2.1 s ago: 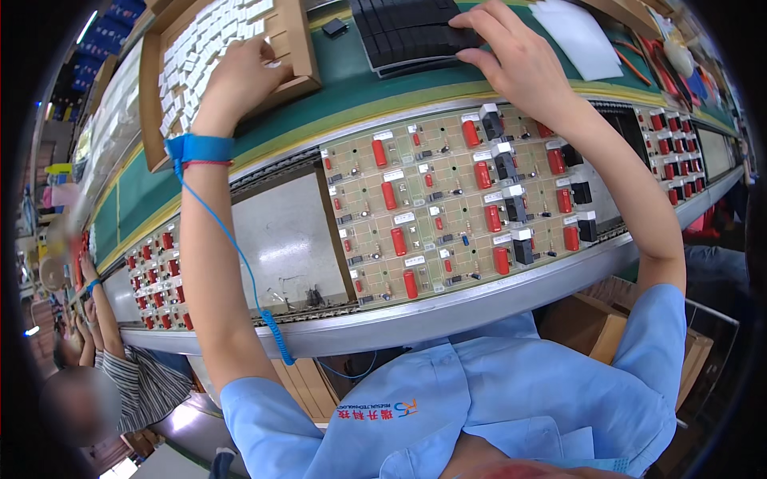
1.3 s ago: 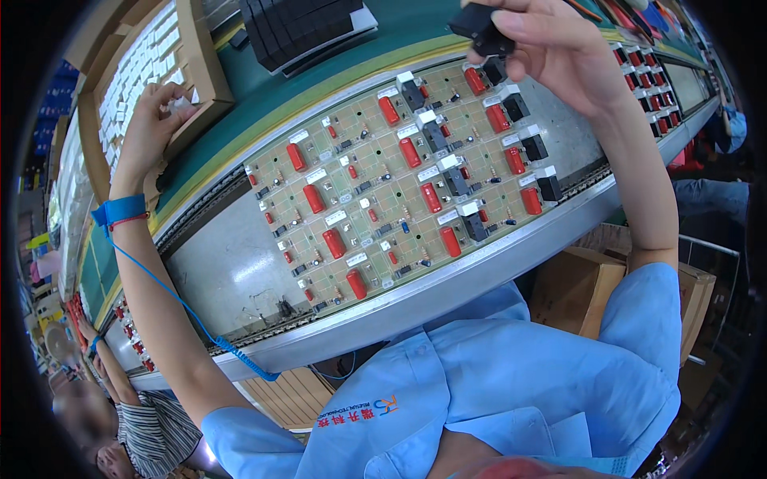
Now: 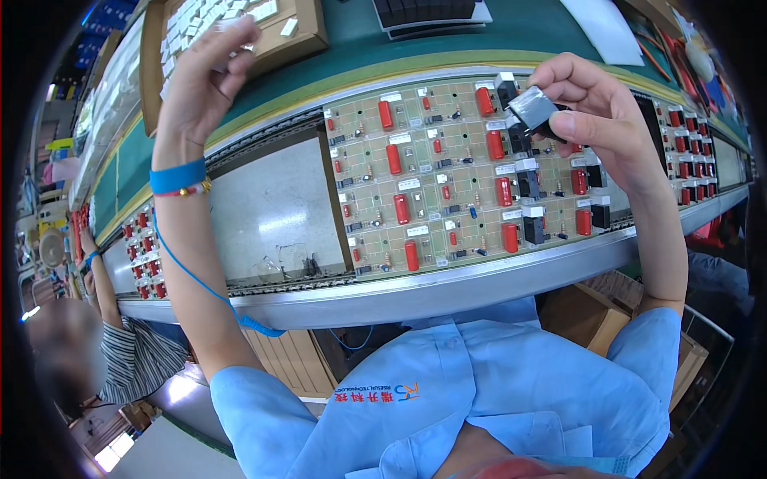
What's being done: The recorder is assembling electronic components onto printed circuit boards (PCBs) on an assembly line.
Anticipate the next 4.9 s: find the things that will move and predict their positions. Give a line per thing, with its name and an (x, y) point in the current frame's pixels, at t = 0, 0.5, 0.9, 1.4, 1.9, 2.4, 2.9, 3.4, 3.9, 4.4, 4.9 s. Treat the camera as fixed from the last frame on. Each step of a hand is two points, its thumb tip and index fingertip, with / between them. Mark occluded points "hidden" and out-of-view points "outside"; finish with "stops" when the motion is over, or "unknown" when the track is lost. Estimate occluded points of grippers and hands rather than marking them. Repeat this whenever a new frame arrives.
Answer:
black box-shaped relay: (531, 108) (503, 97) (525, 95) (525, 92) (534, 96) (531, 96) (527, 94) (516, 93) (420, 100) (410, 107) (408, 106)
black box-shaped relay: (550, 128) (525, 113) (546, 110) (545, 108) (555, 110) (552, 110) (548, 109) (538, 107) (446, 91) (436, 97) (463, 101)
small white connector: hidden (369, 78) (367, 113) (351, 79) (400, 79) (399, 81) (403, 87) stops
left hand: (238, 23)/(253, 24) (372, 86)/(352, 83) (363, 99)/(352, 86) (364, 94)/(353, 84) (397, 85)/(385, 77) (396, 86)/(385, 73) (404, 93)/(394, 80) (388, 88)/(375, 77) (304, 115)/(339, 114) (292, 99)/(345, 94) (333, 117)/(360, 110)
right hand: (564, 120)/(532, 86) (531, 108)/(503, 80) (548, 106)/(522, 79) (547, 105)/(520, 76) (548, 112)/(529, 77) (546, 107)/(529, 72) (543, 105)/(527, 72) (527, 101)/(517, 77) (439, 111)/(437, 81) (435, 119)/(427, 90) (464, 89)/(422, 69)

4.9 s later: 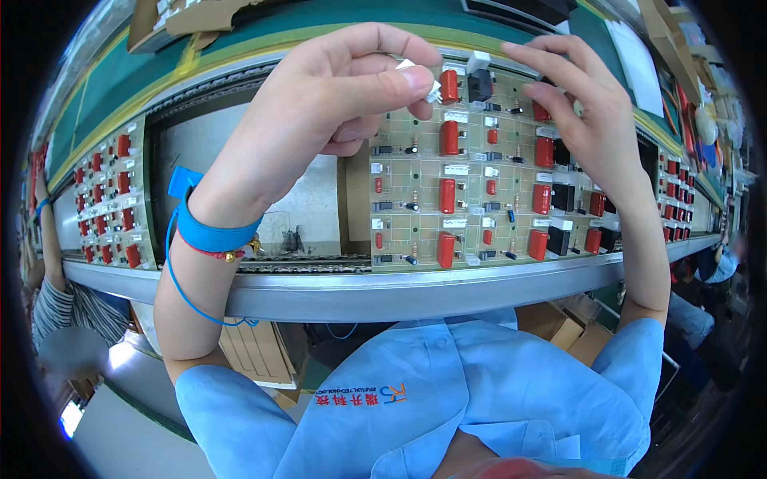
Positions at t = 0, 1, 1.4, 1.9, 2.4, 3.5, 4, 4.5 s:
black box-shaped relay: (536, 100) (576, 129) (584, 130) (552, 131) (488, 132) (472, 127) stops
small white connector: (419, 81) (469, 108) (472, 108) (478, 109) stops
small white connector: hidden hidden hidden hidden (413, 81) (473, 155) (466, 160) (476, 164)
left hand: (426, 63)/(436, 69) (458, 110)/(458, 95) (465, 111)/(464, 98) (459, 121)/(468, 85) (432, 100)/(444, 58) (457, 165)/(464, 141) (454, 169)/(467, 156) (456, 161)/(479, 152)
right hand: (534, 88)/(505, 53) (574, 141)/(570, 101) (584, 144)/(578, 108) (564, 147)/(557, 114) (508, 146)/(501, 116) (560, 26)/outside unknown

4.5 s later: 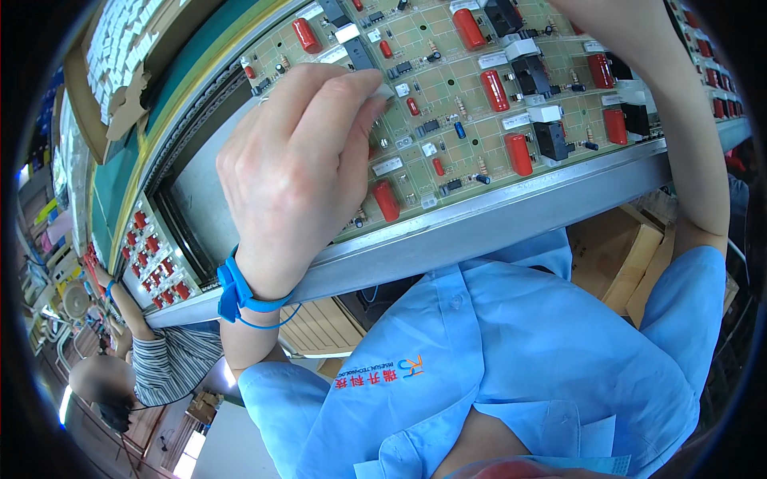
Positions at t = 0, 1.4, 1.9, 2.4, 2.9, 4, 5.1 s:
black box-shaped relay: hidden (431, 60) (415, 100) (430, 94) (427, 97) (410, 106) (425, 91)
small white connector: hidden hidden hidden hidden hidden outside (393, 155)
left hand: (354, 102)/(366, 80) (360, 91)/(365, 68) (281, 103)/(279, 75) (255, 108)/(236, 93) (259, 120)/(244, 107) outside/(166, 1) (381, 179)/(382, 160)
right hand: outside (469, 85)/(444, 59) (438, 128)/(388, 91) (448, 125)/(394, 101) (439, 133)/(388, 109) (434, 135)/(393, 105) unknown

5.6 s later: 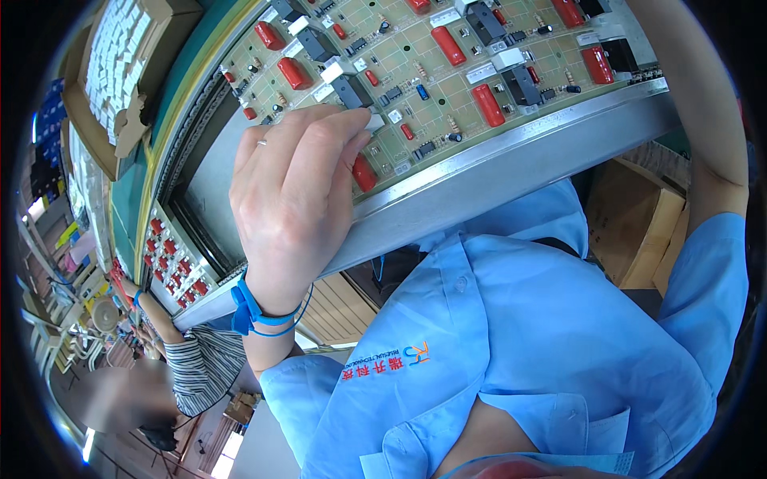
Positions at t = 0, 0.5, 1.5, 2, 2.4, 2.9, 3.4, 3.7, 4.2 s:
circuit board panel with red capacitors: (410, 57) (410, 57) (410, 57) (410, 57) (410, 57) (435, 16) (449, 24) outside outside
small white connector: (373, 122) (371, 116) (423, 94) stops
left hand: (349, 142)/(355, 121) (350, 151)/(376, 123) (239, 132)/(229, 125) (240, 137)/(227, 135) (243, 141)/(232, 139) (246, 92)/(250, 116) (284, 82)/(285, 109) (378, 24)/(360, 48) outside/(435, 10)

